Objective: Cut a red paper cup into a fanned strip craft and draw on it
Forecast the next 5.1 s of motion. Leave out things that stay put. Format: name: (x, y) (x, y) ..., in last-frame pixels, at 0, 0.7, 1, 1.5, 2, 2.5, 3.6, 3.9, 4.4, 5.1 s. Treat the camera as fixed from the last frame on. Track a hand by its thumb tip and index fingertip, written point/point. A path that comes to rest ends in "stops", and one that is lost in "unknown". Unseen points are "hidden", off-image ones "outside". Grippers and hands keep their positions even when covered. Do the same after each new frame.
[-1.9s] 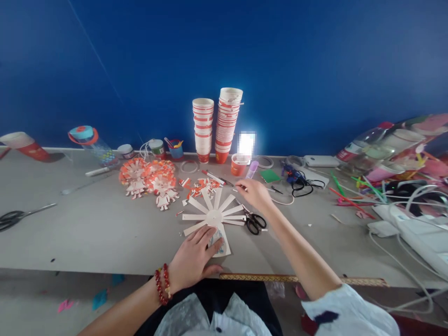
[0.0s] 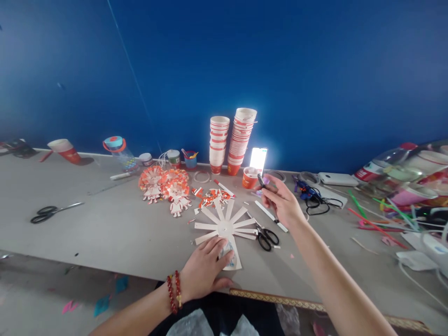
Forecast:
black-grip pen with clear barrel: (267, 188) (265, 199) (264, 199) (265, 198) (263, 200) (260, 237) (306, 279) (331, 262) (252, 271) (254, 268)
right hand: (263, 189)/(263, 180) (261, 193)/(259, 202) (260, 197)/(260, 205) (259, 196)/(260, 203) (259, 197)/(260, 204) (254, 228)/(250, 228) (288, 249)/(274, 245) (299, 255)/(288, 244) (240, 252)/(232, 249) (241, 252)/(233, 248)

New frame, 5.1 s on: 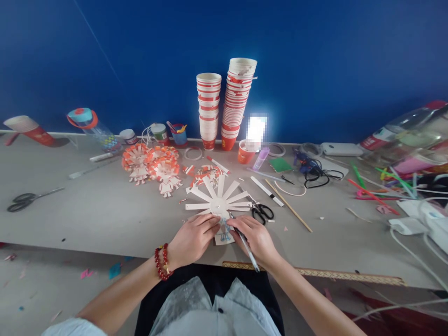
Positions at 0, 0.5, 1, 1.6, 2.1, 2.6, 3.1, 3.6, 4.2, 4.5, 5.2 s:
black-grip pen with clear barrel: (246, 245) (246, 245) (248, 245) (260, 237) (251, 217) (246, 218) (242, 220) (243, 219) (247, 220) (247, 220) (249, 229)
left hand: (213, 234)/(224, 227) (219, 237)/(226, 226) (208, 232)/(225, 221) (214, 243)/(227, 228) (221, 247)/(228, 230) (223, 248)/(227, 229) (224, 248)/(226, 228) (224, 249)/(227, 228) (225, 249)/(228, 228) stops
right hand: (234, 229)/(226, 226) (234, 229)/(226, 224) (238, 227)/(226, 222) (240, 222)/(233, 218) (230, 214)/(229, 217) (229, 214)/(227, 216) (228, 216)/(227, 218) (230, 217)/(229, 220) (232, 218)/(232, 221) (232, 218)/(232, 221) (236, 224)/(234, 227)

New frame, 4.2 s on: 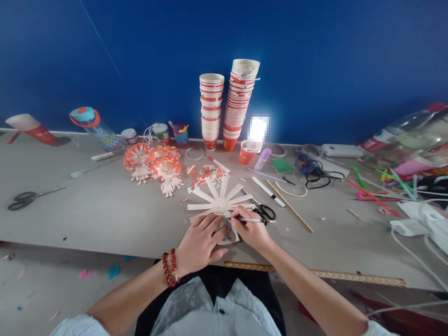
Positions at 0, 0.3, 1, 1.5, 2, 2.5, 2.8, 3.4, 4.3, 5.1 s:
black-grip pen with clear barrel: (249, 220) (249, 220) (251, 229) (254, 235) (255, 234) (253, 233) (251, 234) (250, 226) (250, 231) (252, 233)
right hand: (234, 218)/(234, 221) (234, 218)/(234, 221) (238, 225)/(237, 227) (240, 230)/(239, 233) (241, 230)/(241, 234) (237, 224)/(233, 220) (237, 224)/(232, 222) (235, 224)/(236, 226) (236, 228)/(235, 229) (239, 231)/(239, 235)

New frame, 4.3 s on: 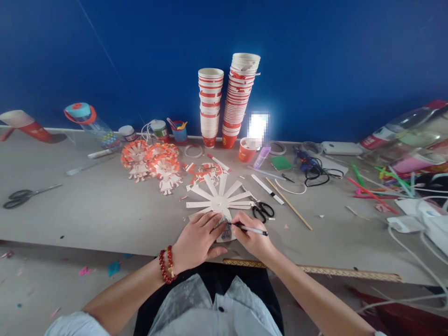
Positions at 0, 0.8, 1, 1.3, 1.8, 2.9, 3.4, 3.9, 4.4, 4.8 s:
left hand: (227, 250)/(228, 224) (227, 251)/(227, 225) (227, 252)/(227, 225) (228, 251)/(227, 225) (228, 251)/(227, 225) (228, 251)/(227, 225) (228, 251)/(228, 225) (228, 254)/(228, 224) (227, 259)/(227, 224) (227, 261)/(227, 224)
right hand: (235, 226)/(234, 227) (238, 229)/(238, 233) (238, 229)/(238, 232) (239, 230)/(239, 233) (239, 230)/(239, 234) (238, 229)/(239, 234) (235, 231)/(235, 234) stops

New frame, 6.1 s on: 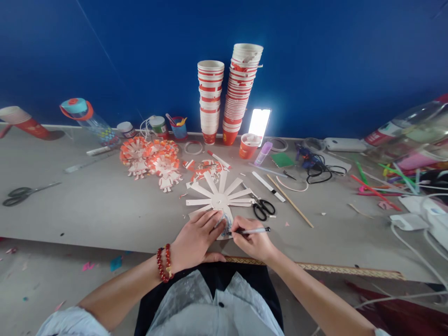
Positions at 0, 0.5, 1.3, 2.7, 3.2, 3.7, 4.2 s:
left hand: (227, 263)/(228, 222) (228, 264)/(227, 223) (227, 263)/(227, 222) (228, 264)/(227, 222) (227, 234)/(228, 224) stops

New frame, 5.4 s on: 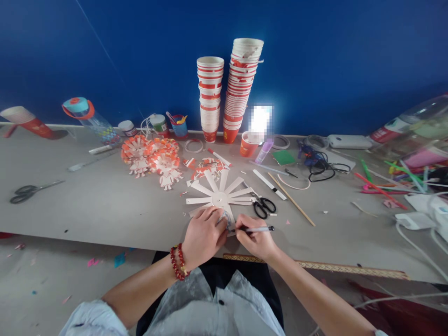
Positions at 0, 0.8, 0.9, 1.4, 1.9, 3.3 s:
black-grip pen with clear barrel: (254, 230) (258, 223) (256, 222) (252, 218) (249, 218) (249, 225)
right hand: (240, 231)/(242, 235) (240, 221)/(240, 225) (239, 220)/(239, 224) (237, 217)/(237, 219) (235, 217)/(235, 219) (237, 222)/(235, 225)

